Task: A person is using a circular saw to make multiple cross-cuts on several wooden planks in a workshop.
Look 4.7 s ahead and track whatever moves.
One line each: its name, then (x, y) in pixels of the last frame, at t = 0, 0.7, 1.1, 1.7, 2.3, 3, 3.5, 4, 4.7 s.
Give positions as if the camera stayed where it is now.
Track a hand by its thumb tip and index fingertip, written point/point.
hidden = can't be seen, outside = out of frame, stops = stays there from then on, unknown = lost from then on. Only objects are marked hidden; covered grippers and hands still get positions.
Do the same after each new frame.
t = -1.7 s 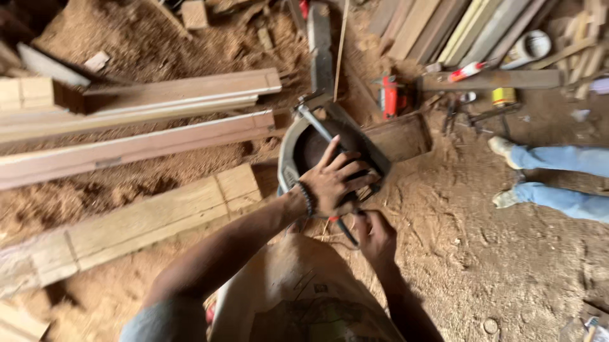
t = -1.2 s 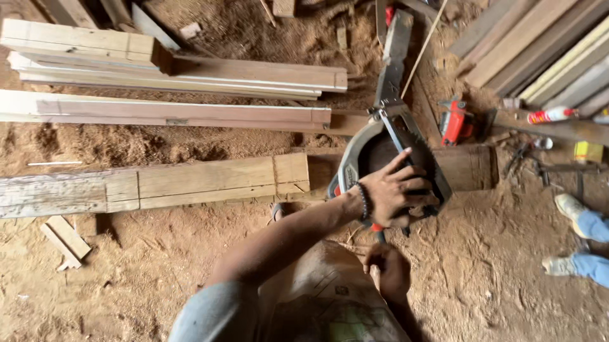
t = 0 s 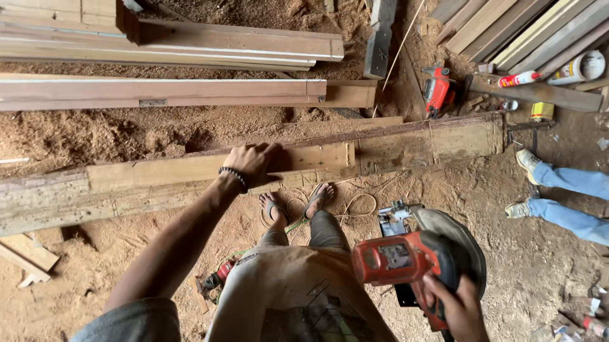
red circular saw: (423, 261) (374, 211) (375, 204) (373, 186) (370, 164) (366, 131) (423, 213) (423, 231) (374, 210)
short light wooden plank: (221, 167) (227, 174) (230, 171) (226, 164) (224, 166) (217, 176) (226, 177) (224, 185) (225, 174)
left hand: (287, 184)/(281, 150) (322, 212)/(308, 152) (319, 203)/(308, 151) (318, 187)/(305, 153) (314, 166)/(306, 160) (306, 144)/(295, 157) (282, 184)/(273, 155) (276, 189)/(281, 161) (317, 212)/(308, 156)
right hand: (430, 283)/(434, 298) (435, 243)/(409, 234) (435, 233)/(406, 220) (434, 213)/(405, 205) (430, 183)/(401, 173) (418, 141)/(400, 151) (452, 260)/(444, 230) (455, 284)/(449, 252) (418, 246)/(402, 227)

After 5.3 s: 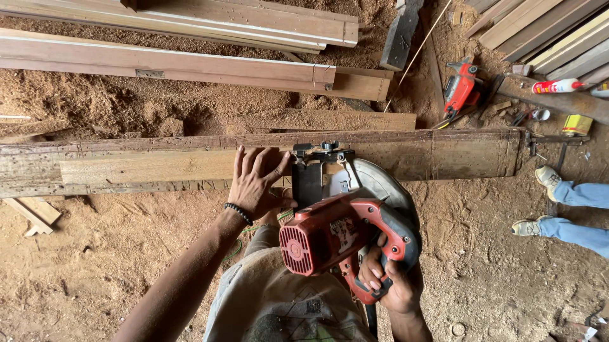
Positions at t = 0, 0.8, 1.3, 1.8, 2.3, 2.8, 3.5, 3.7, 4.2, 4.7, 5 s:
red circular saw: (349, 225) (351, 213) (354, 198) (354, 177) (351, 145) (350, 149) (363, 216) (419, 248) (456, 266) (345, 232) (347, 225)
short light wooden plank: (200, 166) (201, 162) (201, 162) (199, 167) (197, 166) (187, 173) (199, 169) (169, 167) (180, 168) (198, 179) (199, 178)
left hand: (298, 211)/(290, 159) (298, 199)/(283, 153) (301, 186)/(284, 156) (290, 166)/(284, 159) (292, 146)/(283, 156) (196, 172)/(156, 181) (182, 160)/(158, 192) (152, 171)/(133, 188) (234, 171)/(233, 148) (292, 217)/(279, 159) (294, 215)/(284, 158)
right hand: (390, 269)/(381, 253) (392, 256)/(381, 240) (393, 239)/(383, 226) (395, 206)/(383, 193) (395, 160)/(387, 183) (387, 162)/(386, 181) (402, 253)/(400, 265) (444, 308)/(439, 304) (475, 338)/(483, 306) (383, 277)/(376, 249) (384, 269)/(377, 246)

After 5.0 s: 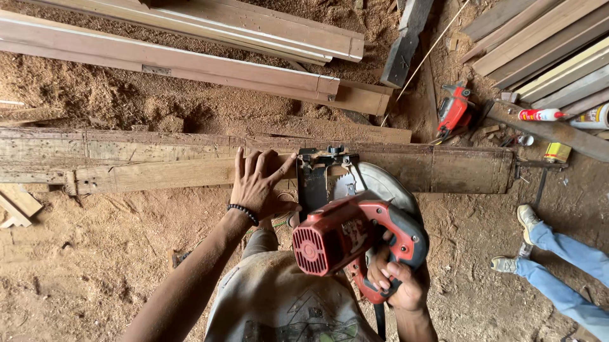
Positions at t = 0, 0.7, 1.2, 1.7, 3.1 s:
red circular saw: (357, 226) (356, 223) (357, 210) (358, 189) (356, 161)
left hand: (299, 217)/(295, 160) (300, 212)/(294, 158) (300, 201)/(287, 156) (295, 188)/(286, 160) (291, 162)/(284, 159)
right hand: (392, 271)/(385, 248) (390, 265)/(386, 247) (390, 250)/(386, 234) (391, 225)/(388, 207) (386, 174)/(394, 186)

